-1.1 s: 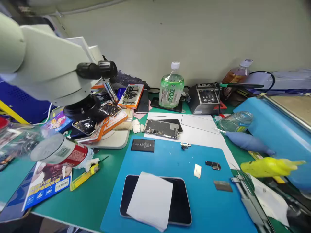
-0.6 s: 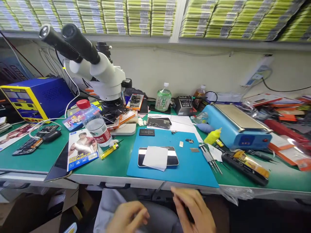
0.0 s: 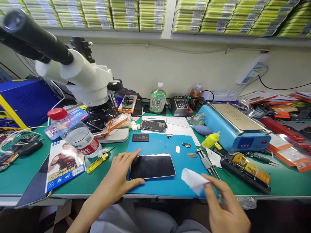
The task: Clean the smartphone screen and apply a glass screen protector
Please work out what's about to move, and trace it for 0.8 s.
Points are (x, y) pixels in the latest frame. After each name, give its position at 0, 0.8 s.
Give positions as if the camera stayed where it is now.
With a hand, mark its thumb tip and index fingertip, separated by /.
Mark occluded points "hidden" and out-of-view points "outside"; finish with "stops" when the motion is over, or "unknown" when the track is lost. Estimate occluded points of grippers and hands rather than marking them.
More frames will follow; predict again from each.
white cleaning cloth: (194, 181) (191, 167)
left hand: (139, 177)/(140, 150) (134, 180)/(135, 151)
right hand: (203, 182)/(200, 177) (199, 178)/(193, 166)

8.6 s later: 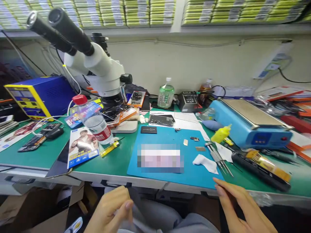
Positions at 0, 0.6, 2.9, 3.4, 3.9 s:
printed screen protector package: (83, 146) (83, 146) (15, 140) (142, 196) (160, 198)
left hand: (133, 201)/(133, 217) (163, 174)/(163, 142) (24, 153)/(8, 142) (129, 211)/(130, 167) (139, 206)/(146, 170)
right hand: (212, 186)/(208, 177) (180, 167)/(183, 147) unknown

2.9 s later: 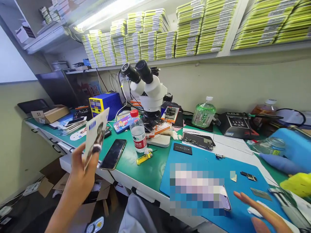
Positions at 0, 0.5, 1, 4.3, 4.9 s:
printed screen protector package: (96, 137) (181, 227) outside (119, 159) (119, 159)
left hand: (98, 147)/(91, 137) outside/(170, 187) outside/(186, 197) unknown

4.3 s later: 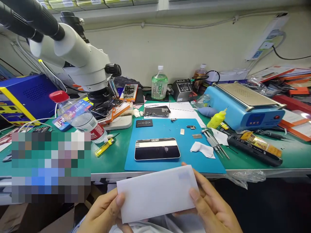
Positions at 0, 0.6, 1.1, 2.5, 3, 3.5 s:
white paper sleeve: hidden (156, 196) (153, 197) (143, 196) (75, 163) (94, 153)
glass screen protector with blue tab: hidden hidden hidden (175, 193) (180, 162) (177, 156)

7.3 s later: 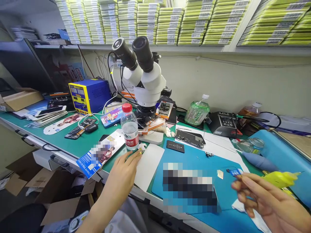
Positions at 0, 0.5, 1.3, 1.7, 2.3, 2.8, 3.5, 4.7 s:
white paper sleeve: (148, 166) (148, 166) (148, 166) (148, 166) (149, 164) (178, 151) (180, 154) (177, 155)
glass screen protector with blue tab: (214, 188) (165, 167) (189, 154) (187, 154) (200, 151) (210, 150) (187, 153) (176, 154)
yellow utility knife: (138, 152) hidden hidden (116, 163) stops
left hand: (134, 163)/(142, 155) (127, 156)/(139, 146) (126, 158)/(131, 151) (143, 176)/(135, 161) (141, 166)/(139, 168) (167, 142)/(171, 142) (160, 142)/(166, 136) (161, 158)/(163, 143)
right hand: (240, 176)/(235, 175) (170, 139)/(173, 145) (209, 152)/(208, 153) (206, 152)/(204, 153) (224, 154)/(219, 153) (235, 155)/(230, 154) (207, 150)/(205, 153) (201, 149)/(195, 151)

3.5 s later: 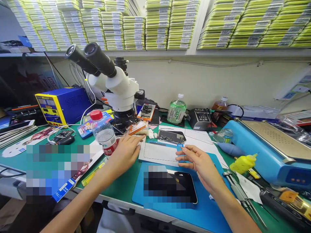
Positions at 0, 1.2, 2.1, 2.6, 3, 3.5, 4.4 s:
glass screen protector with blue tab: (164, 152) (157, 154) (158, 155) (158, 155) (156, 154) (158, 158) (160, 158)
left hand: (139, 144)/(145, 137) (143, 161)/(145, 145) (132, 160)/(133, 162) (139, 170)/(135, 156) (142, 166)/(142, 148) (142, 164)/(142, 150) (166, 197)/(167, 165)
right hand: (181, 146)/(182, 149) (179, 145)/(175, 148) (194, 147)/(186, 147) (224, 201)/(217, 188) (169, 151)/(164, 146) (167, 150)/(163, 152) (205, 190)/(196, 182)

